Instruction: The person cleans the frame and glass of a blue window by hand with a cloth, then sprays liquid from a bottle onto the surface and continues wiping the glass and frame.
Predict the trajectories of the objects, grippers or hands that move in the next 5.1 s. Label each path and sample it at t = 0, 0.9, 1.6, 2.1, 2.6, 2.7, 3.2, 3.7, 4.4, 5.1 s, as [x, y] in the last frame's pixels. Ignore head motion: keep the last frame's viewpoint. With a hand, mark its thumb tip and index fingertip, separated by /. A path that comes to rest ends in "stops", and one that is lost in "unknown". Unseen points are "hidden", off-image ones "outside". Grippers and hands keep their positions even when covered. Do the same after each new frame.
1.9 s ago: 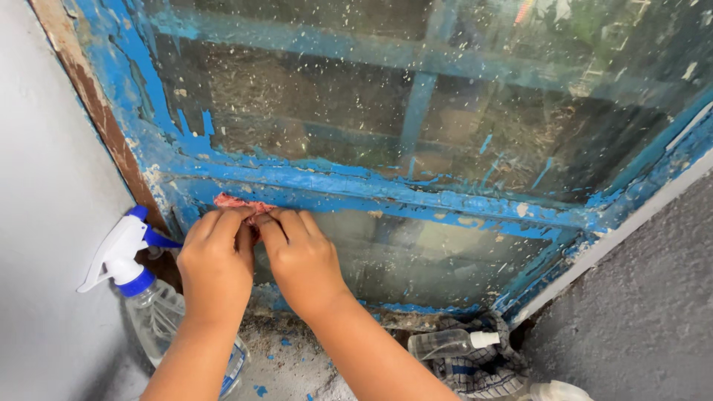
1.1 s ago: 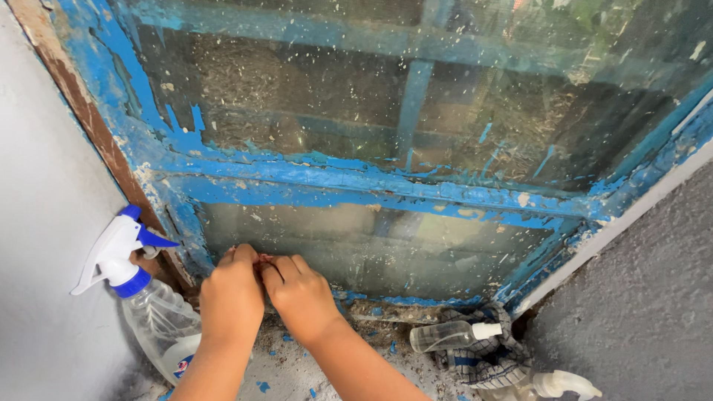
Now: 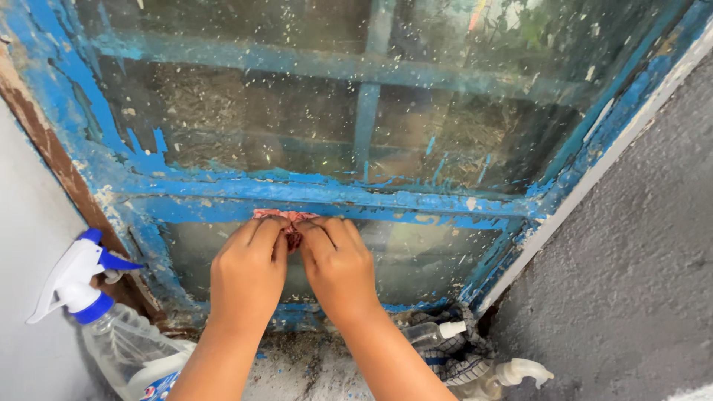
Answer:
pink patterned cloth: [289, 223] [296, 268] [304, 299] [346, 249] [358, 231] [356, 238] [351, 277] [356, 292] [424, 240] [395, 283]
left hand: [279, 235]/[279, 228] [288, 277]/[287, 273] [297, 309]/[297, 300] [336, 256]/[336, 247] [348, 242]/[351, 233] [347, 250]/[351, 239] [343, 290]/[346, 280] [347, 301]/[350, 291] [415, 258]/[422, 241] [386, 306]/[403, 290]
right hand: [309, 239]/[303, 224] [312, 282]/[307, 268] [320, 317]/[314, 305] [360, 266]/[356, 246] [376, 247]/[376, 232] [374, 254]/[374, 241] [367, 292]/[366, 277] [370, 304]/[366, 292] [438, 254]/[442, 243] [413, 297]/[417, 294]

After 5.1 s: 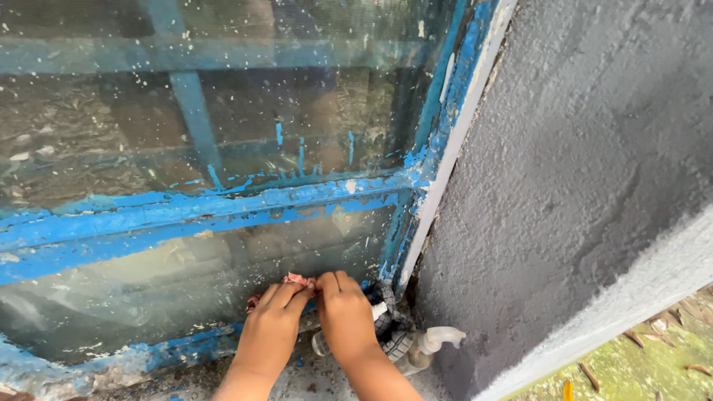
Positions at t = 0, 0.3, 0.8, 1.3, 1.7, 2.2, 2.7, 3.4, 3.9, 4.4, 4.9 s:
pink patterned cloth: [299, 283] [307, 282] [354, 226] [343, 248] [301, 281] [257, 304] [35, 201] outside outside outside outside
left hand: [294, 309]/[309, 288] [298, 308]/[314, 284] [348, 253]/[360, 224] [337, 276]/[349, 252] [295, 311]/[309, 286] [254, 328]/[263, 303] [43, 247]/[32, 205] outside outside outside outside
right hand: [321, 292]/[322, 288] [329, 292]/[328, 286] [378, 234]/[377, 229] [358, 260]/[362, 254] [322, 285]/[322, 285] [279, 314]/[276, 308] [89, 220]/[61, 204] outside outside outside outside

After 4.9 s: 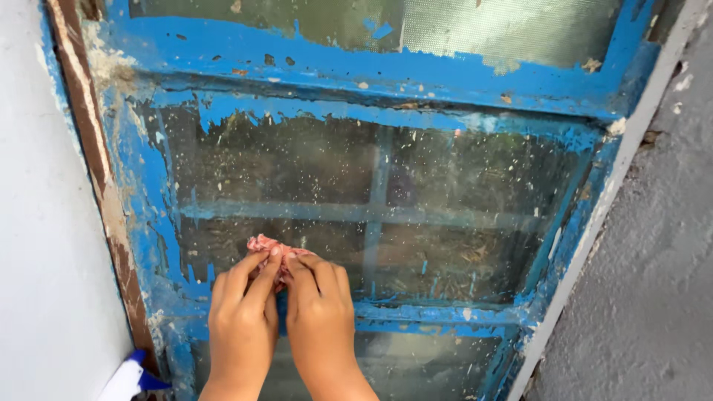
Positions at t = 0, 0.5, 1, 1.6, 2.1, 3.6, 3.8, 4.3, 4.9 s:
pink patterned cloth: [276, 252] [276, 230] [246, 145] [246, 214] [264, 246] [464, 262] [475, 267] [377, 250] [179, 244]
left hand: [269, 283]/[278, 249] [272, 257]/[279, 229] [241, 181]/[250, 140] [247, 244]/[249, 212] [269, 279]/[270, 246] [469, 316]/[491, 273] [485, 318]/[505, 281] [380, 298]/[391, 262] [198, 287]/[193, 259]
right hand: [295, 278]/[294, 255] [294, 254]/[292, 231] [272, 173]/[265, 147] [263, 237]/[264, 218] [284, 269]/[284, 253] [495, 275]/[497, 263] [504, 280]/[510, 269] [395, 266]/[396, 254] [196, 266]/[199, 246]

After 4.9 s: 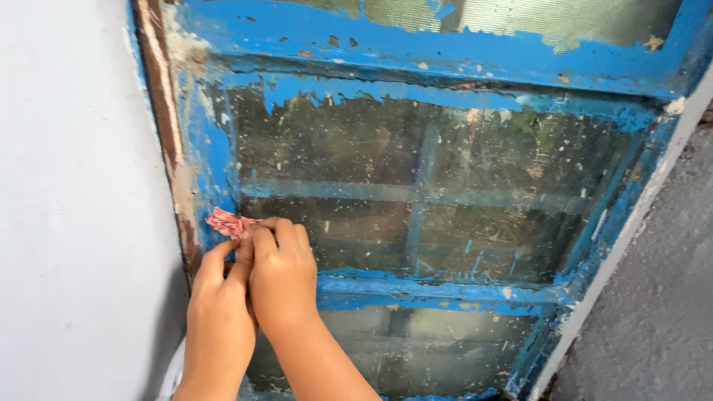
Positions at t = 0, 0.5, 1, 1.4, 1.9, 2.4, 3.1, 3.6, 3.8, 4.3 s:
pink patterned cloth: [233, 226] [291, 209] [446, 192] [536, 188] [533, 167] [371, 132] [227, 94] [424, 88] [518, 102] [621, 117]
left hand: [250, 267]/[244, 241] [309, 268]/[311, 221] [449, 253]/[472, 204] [538, 225]/[557, 202] [526, 205]/[548, 182] [365, 181]/[382, 151] [243, 135]/[248, 121] [417, 128]/[434, 108] [503, 140]/[522, 119] [597, 158]/[623, 137]
right hand: [250, 247]/[252, 227] [317, 223]/[315, 211] [472, 207]/[481, 194] [563, 206]/[568, 194] [552, 188]/[554, 178] [401, 159]/[395, 139] [268, 123]/[258, 97] [455, 119]/[453, 96] [545, 127]/[542, 110] [635, 144]/[640, 129]

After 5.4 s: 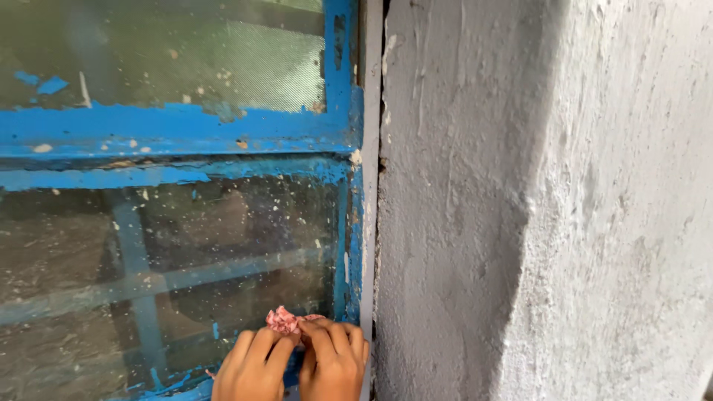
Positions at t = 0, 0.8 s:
pink patterned cloth: [290, 324] [191, 168]
left hand: [278, 360]/[293, 331] [180, 205]/[196, 181]
right hand: [313, 341]/[305, 322] [227, 192]/[214, 171]

